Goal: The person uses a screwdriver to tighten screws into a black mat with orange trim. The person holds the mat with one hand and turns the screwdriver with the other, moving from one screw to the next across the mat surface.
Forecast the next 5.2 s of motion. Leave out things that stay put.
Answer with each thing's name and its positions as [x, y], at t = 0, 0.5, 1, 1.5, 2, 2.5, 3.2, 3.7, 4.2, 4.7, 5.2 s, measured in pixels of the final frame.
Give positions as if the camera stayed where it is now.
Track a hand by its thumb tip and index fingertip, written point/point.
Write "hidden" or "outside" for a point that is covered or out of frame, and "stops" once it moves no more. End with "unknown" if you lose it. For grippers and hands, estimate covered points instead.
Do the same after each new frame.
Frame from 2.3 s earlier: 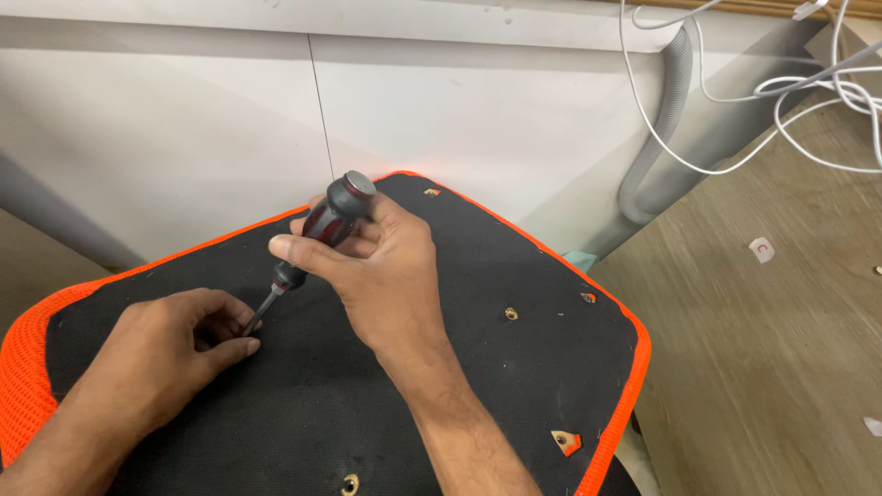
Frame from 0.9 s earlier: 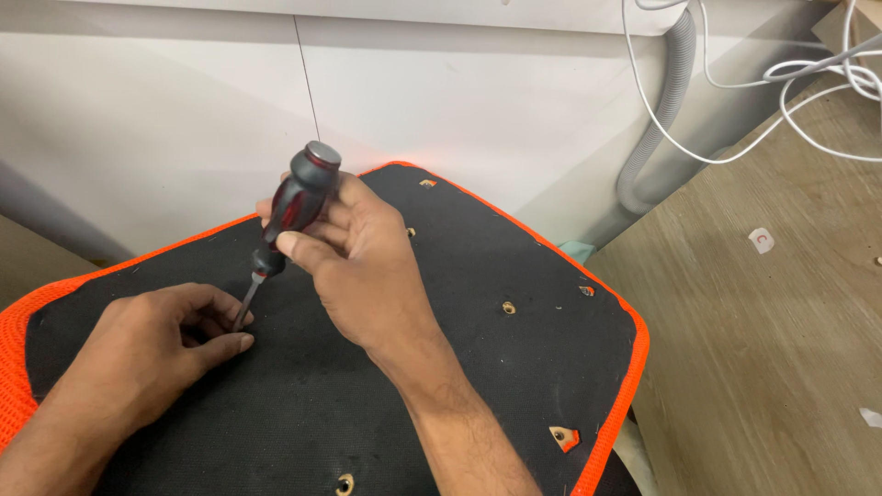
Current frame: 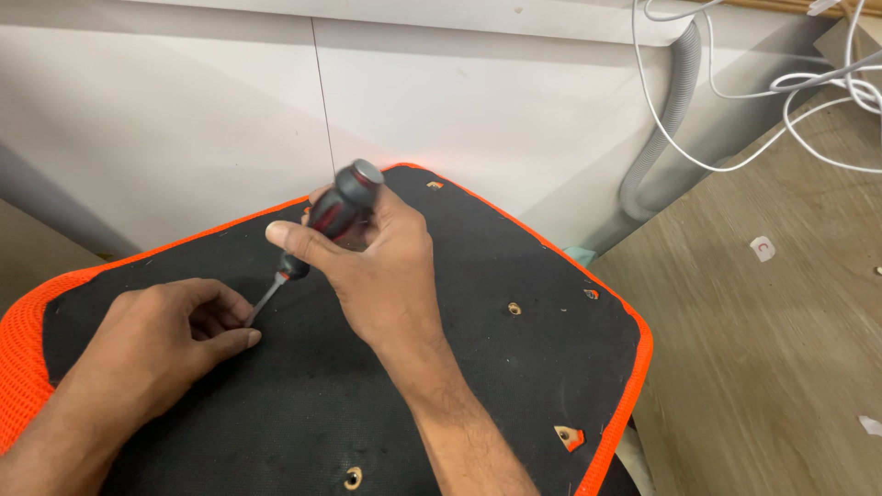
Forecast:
black and red screwdriver: [322, 230] [348, 227] [341, 233] [325, 232] [297, 219] [282, 216] [257, 213] [266, 206] [251, 209] [245, 212] [262, 214]
left hand: [253, 340]/[239, 323] [257, 343]/[243, 329] [262, 342]/[243, 328] [257, 338]/[233, 321] [248, 340]/[232, 325] [243, 339]/[224, 325] [248, 339]/[224, 334] stops
right hand: [287, 245]/[318, 229] [315, 231]/[337, 181] [320, 239]/[333, 196] [301, 243]/[321, 215] [262, 230]/[292, 201] [244, 230]/[273, 203] [228, 237]/[248, 198] [228, 227]/[253, 178] [194, 250]/[233, 184] [206, 248]/[232, 203] [223, 245]/[253, 213]

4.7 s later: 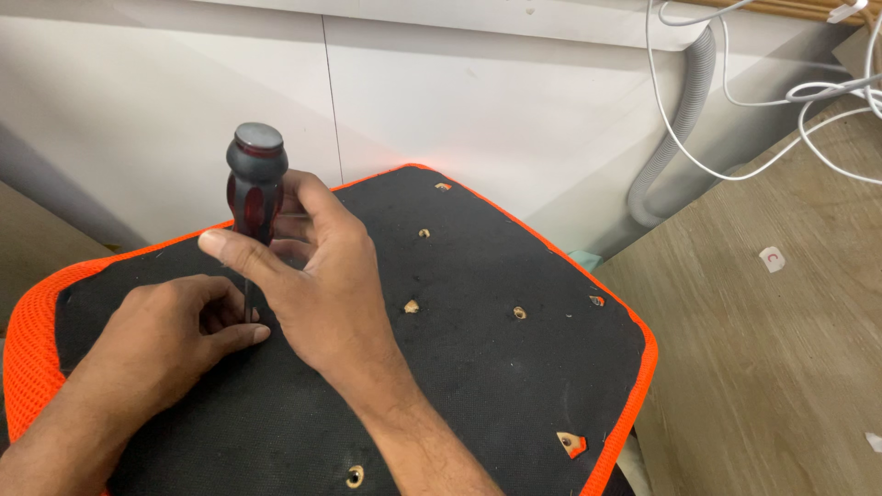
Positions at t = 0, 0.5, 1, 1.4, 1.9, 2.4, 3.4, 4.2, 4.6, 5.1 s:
black and red screwdriver: [254, 208] [270, 211] [263, 214] [269, 208] [286, 205] [282, 207] [299, 219] [307, 219] [290, 210] [274, 216]
left hand: [265, 333]/[237, 325] [263, 335]/[233, 325] [263, 333]/[235, 324] [263, 333]/[236, 322] [265, 333]/[238, 326] [263, 336]/[233, 329] [264, 336]/[221, 334] [267, 331]/[231, 331] stops
right hand: [214, 242]/[241, 199] [231, 240]/[261, 210] [217, 249]/[252, 212] [231, 231]/[259, 209] [245, 224]/[274, 205] [241, 234]/[275, 200] [258, 262]/[298, 241] [239, 245]/[285, 188] [231, 239]/[257, 176] [234, 263]/[271, 220]

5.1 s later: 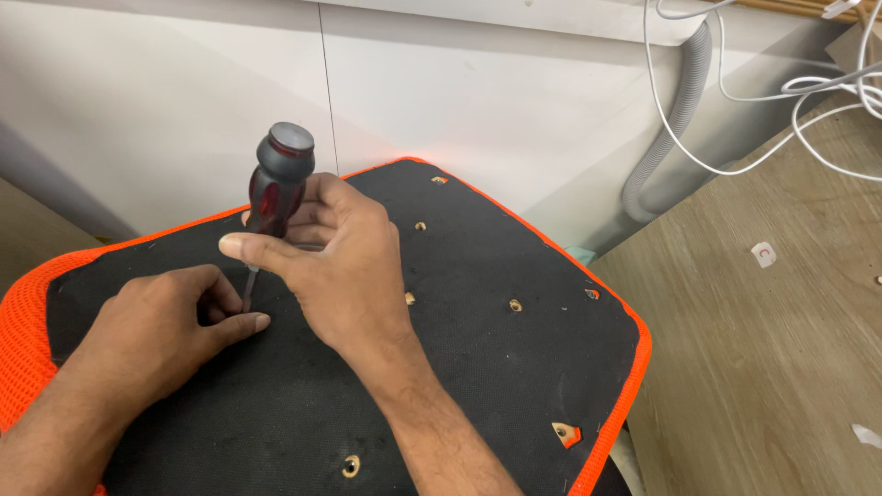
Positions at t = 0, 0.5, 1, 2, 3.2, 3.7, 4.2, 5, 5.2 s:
black and red screwdriver: [271, 204] [308, 212] [283, 208] [242, 223] [464, 213] [621, 325] [696, 458] [592, 228] [574, 232]
black mat with orange trim: [345, 344] [345, 344] [345, 344] [345, 344] [354, 345] [351, 348] [351, 381] [367, 360] [373, 347]
small dark screw: [245, 311] [249, 314] [247, 312] [242, 323] [239, 331] stops
left hand: [263, 326]/[225, 323] [263, 329]/[225, 326] [259, 326]/[227, 332] [249, 335]/[226, 332] [253, 252]/[210, 214] [255, 222]/[198, 241] [230, 242]/[172, 276] [110, 364]/[89, 420] [125, 388]/[59, 410]
right hand: [230, 251]/[268, 208] [258, 227]/[288, 171] [256, 250]/[260, 209] [136, 195]/[226, 259] [444, 147]/[447, 158] [563, 348]/[617, 339] [629, 380]/[678, 422] [544, 205]/[571, 206] [530, 206]/[551, 203]

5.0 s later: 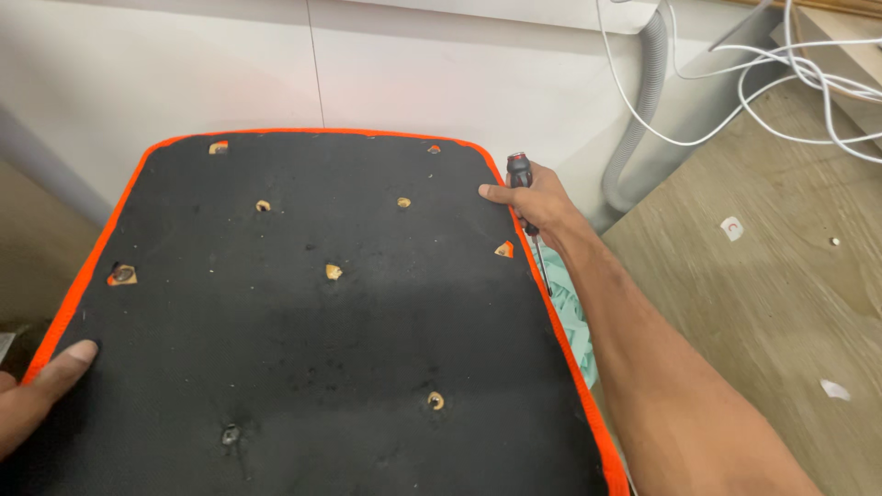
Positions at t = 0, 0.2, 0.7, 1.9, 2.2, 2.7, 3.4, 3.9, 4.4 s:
black and red screwdriver: [528, 211] [516, 217] [400, 197] [388, 186] [338, 159] [289, 174] [265, 169] [252, 172] [243, 172]
black mat with orange trim: [328, 324] [334, 315] [305, 317] [337, 325] [377, 306] [381, 291] stops
small dark screw: [123, 274] [123, 274] [123, 274] hidden hidden [241, 250] [236, 249] stops
left hand: [96, 350]/[74, 405] [110, 370]/[46, 391] [324, 352]/[313, 311] [192, 290]/[158, 340] [239, 275]/[232, 294] [249, 281]/[235, 270] [252, 281]/[233, 275] stops
right hand: [485, 192]/[509, 193] [476, 195]/[495, 194] [368, 187]/[374, 171] [372, 176]/[391, 152] [318, 150]/[336, 135] [261, 165]/[286, 149] [233, 166]/[258, 156] [218, 181]/[245, 158] [221, 187]/[241, 167]

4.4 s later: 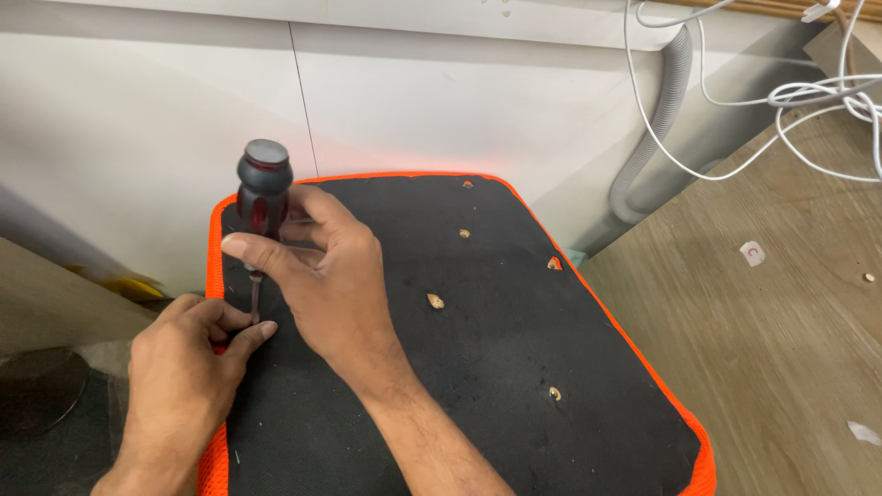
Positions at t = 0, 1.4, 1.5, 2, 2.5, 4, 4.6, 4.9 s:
black and red screwdriver: [260, 220] [322, 235] [314, 234] [298, 234] [312, 236] [298, 242] [305, 237] [310, 237]
right hand: [235, 244]/[256, 211] [273, 236]/[304, 188] [275, 242]/[286, 203] [261, 263]/[296, 236] [257, 243]/[287, 184] [265, 281]/[303, 248] [273, 268]/[302, 237] [270, 268]/[305, 233]

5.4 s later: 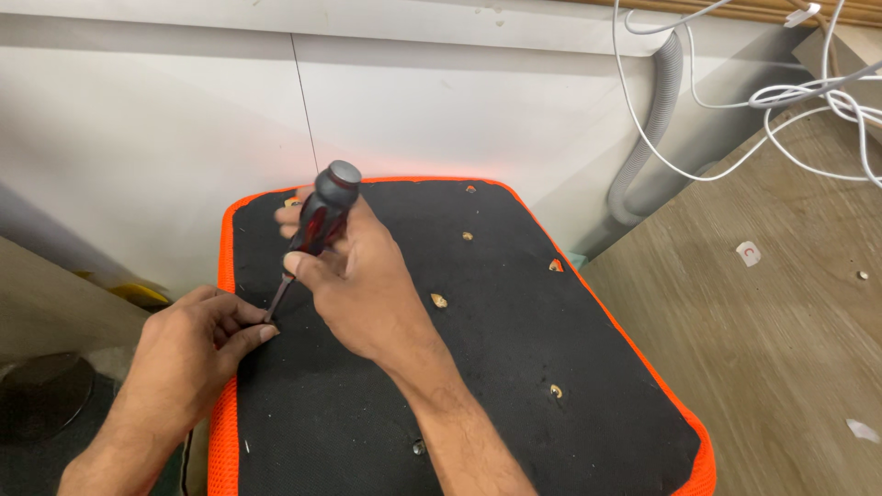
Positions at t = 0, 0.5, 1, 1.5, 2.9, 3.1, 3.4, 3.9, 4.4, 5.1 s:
black and red screwdriver: [314, 230] [323, 235] [327, 232] [333, 237] [298, 226] [292, 228] [301, 231] [290, 226] [296, 222] [284, 229]
right hand: [272, 247]/[288, 194] [294, 265]/[326, 251] [283, 244]/[300, 198] [292, 255]/[325, 244] [265, 245]/[289, 212] [264, 243]/[277, 203] [262, 248]/[283, 213] [268, 242]/[271, 208] [277, 228]/[294, 198] [261, 248]/[274, 206]

